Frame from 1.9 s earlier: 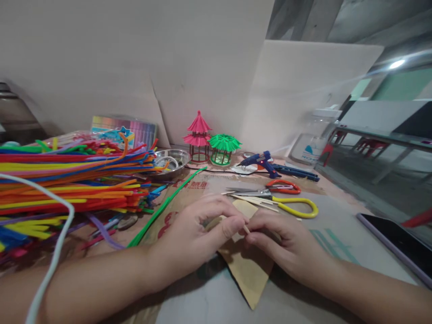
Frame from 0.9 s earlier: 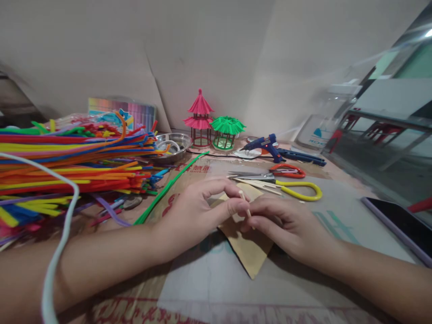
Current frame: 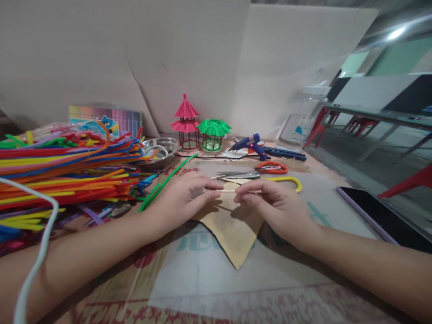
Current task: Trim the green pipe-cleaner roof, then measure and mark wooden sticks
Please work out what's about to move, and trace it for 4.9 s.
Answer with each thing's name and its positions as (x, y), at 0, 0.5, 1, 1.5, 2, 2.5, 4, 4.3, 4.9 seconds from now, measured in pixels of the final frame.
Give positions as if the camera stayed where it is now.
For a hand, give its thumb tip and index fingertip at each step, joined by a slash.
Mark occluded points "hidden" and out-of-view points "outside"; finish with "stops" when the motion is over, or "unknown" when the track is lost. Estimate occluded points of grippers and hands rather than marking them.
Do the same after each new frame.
short wooden stick: (229, 191) (190, 169) stops
short wooden stick: hidden (207, 180) (208, 180) (244, 192) (246, 197) (241, 202) (242, 222) (240, 226) (239, 228)
left hand: (219, 195)/(224, 193) (183, 171)/(177, 177) (201, 184)/(197, 184) (225, 202)/(224, 210) (234, 211)/(237, 216) (236, 214)/(235, 220) (229, 233)/(233, 217) stops
right hand: (243, 194)/(236, 196) (243, 182)/(240, 176) (238, 193)/(230, 190) (240, 190)/(233, 190) (249, 170)/(247, 188) (247, 180)/(245, 194) (231, 224)/(238, 239) (229, 225)/(238, 241) (229, 229)/(236, 243)

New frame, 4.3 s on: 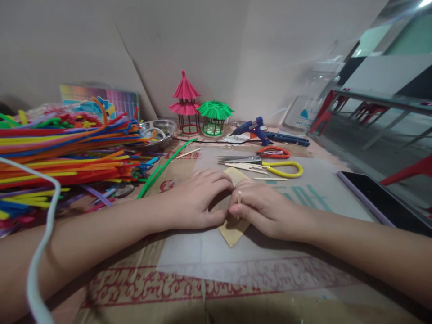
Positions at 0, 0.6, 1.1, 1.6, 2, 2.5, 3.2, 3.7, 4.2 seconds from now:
short wooden stick: (239, 202) (239, 204) (238, 192) (238, 201) (238, 196) (237, 192) (241, 196) (236, 199) (235, 192)
right hand: (228, 203)/(236, 218) (228, 207)/(235, 220) (227, 199)/(235, 213) (226, 206)/(232, 219) (226, 201)/(235, 215) (222, 200)/(228, 210) (227, 199)/(234, 213) (227, 198)/(234, 212) (227, 191)/(232, 199)

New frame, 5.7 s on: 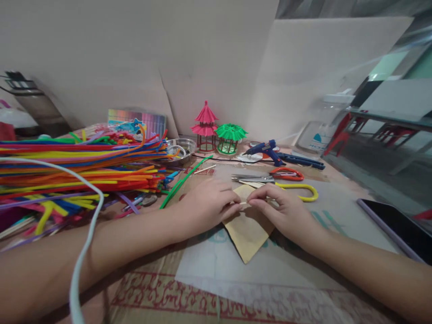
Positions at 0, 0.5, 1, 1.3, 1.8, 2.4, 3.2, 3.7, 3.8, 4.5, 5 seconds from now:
short wooden stick: (241, 203) (205, 171) stops
longer wooden stick: hidden hidden (250, 183) (250, 183) (244, 186) (268, 191) (266, 204) (258, 218) (256, 212) (258, 216) (255, 204)
left hand: (243, 207)/(236, 209) (196, 171)/(189, 176) (240, 218)/(241, 208) (239, 215)/(240, 208) (237, 189)/(231, 188) (252, 221)/(236, 216) (236, 222)/(247, 208) (239, 229)/(245, 210) stops
right hand: (251, 199)/(250, 205) (254, 193)/(250, 186) (266, 187)/(263, 189) (268, 188)/(267, 193) (263, 197)/(249, 190) (258, 189)/(256, 198) (256, 210)/(257, 216) (249, 221)/(249, 233) (251, 218)/(252, 230) (249, 219)/(250, 234) (248, 213)/(248, 228)

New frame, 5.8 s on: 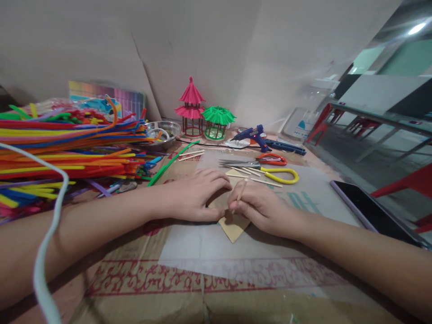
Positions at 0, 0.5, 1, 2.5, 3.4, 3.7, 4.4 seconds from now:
longer wooden stick: (240, 195) (239, 189) (238, 190) (251, 172) (249, 174) (249, 176) (218, 169)
left hand: (226, 214)/(231, 194) (224, 214)/(228, 195) (223, 213)/(226, 196) (227, 185)/(232, 188) (234, 196)/(232, 196) (230, 194)/(244, 193) (213, 174)/(219, 173)
right hand: (230, 198)/(233, 213) (229, 196)/(233, 211) (230, 193)/(233, 208) (249, 170)/(248, 174) (248, 171)/(247, 174) (248, 178)/(244, 181) (265, 169)/(255, 158)

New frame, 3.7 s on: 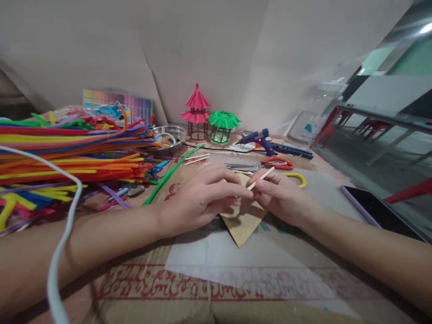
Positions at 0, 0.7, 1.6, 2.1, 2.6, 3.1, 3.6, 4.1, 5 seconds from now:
longer wooden stick: (257, 182) (225, 174) (229, 180) (227, 175) (214, 160) (217, 165) hidden hidden (229, 170)
scissors with yellow and red handles: (266, 168) (266, 168) (266, 168) (263, 170) (261, 174) (258, 182) (259, 185) (260, 185) (266, 180)
left hand: (238, 200)/(252, 199) (219, 178)/(226, 177) (226, 183)/(229, 186) (222, 178)/(230, 181) (215, 162)/(220, 170) (219, 169)/(223, 177) (222, 175)/(219, 191) (222, 178)/(219, 192) (221, 173)/(228, 180)
right hand: (255, 184)/(251, 186) (272, 173)/(261, 162) (297, 165)/(297, 161) (278, 176)/(262, 164) unknown

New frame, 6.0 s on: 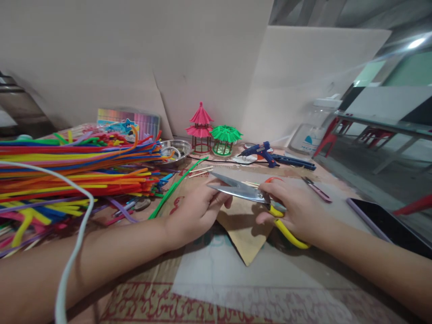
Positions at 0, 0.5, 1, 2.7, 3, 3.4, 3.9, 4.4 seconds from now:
longer wooden stick: (232, 184) (231, 183) hidden (219, 181) (215, 197) (222, 197) (228, 181) (227, 185)
scissors with yellow and red handles: (267, 200) (272, 195) (267, 197) (284, 178) (283, 178) (280, 178) (276, 175) (266, 199)
left hand: (227, 192)/(228, 208) (227, 186)/(234, 189) (229, 191)/(234, 194) (228, 183)/(233, 173) (225, 171)/(227, 175) (233, 177)/(229, 182) (232, 183)/(236, 184) (235, 189)/(235, 189)
right hand: (252, 216)/(262, 203) (258, 201)/(261, 183) (252, 211)/(258, 192) (287, 182)/(280, 171) unknown

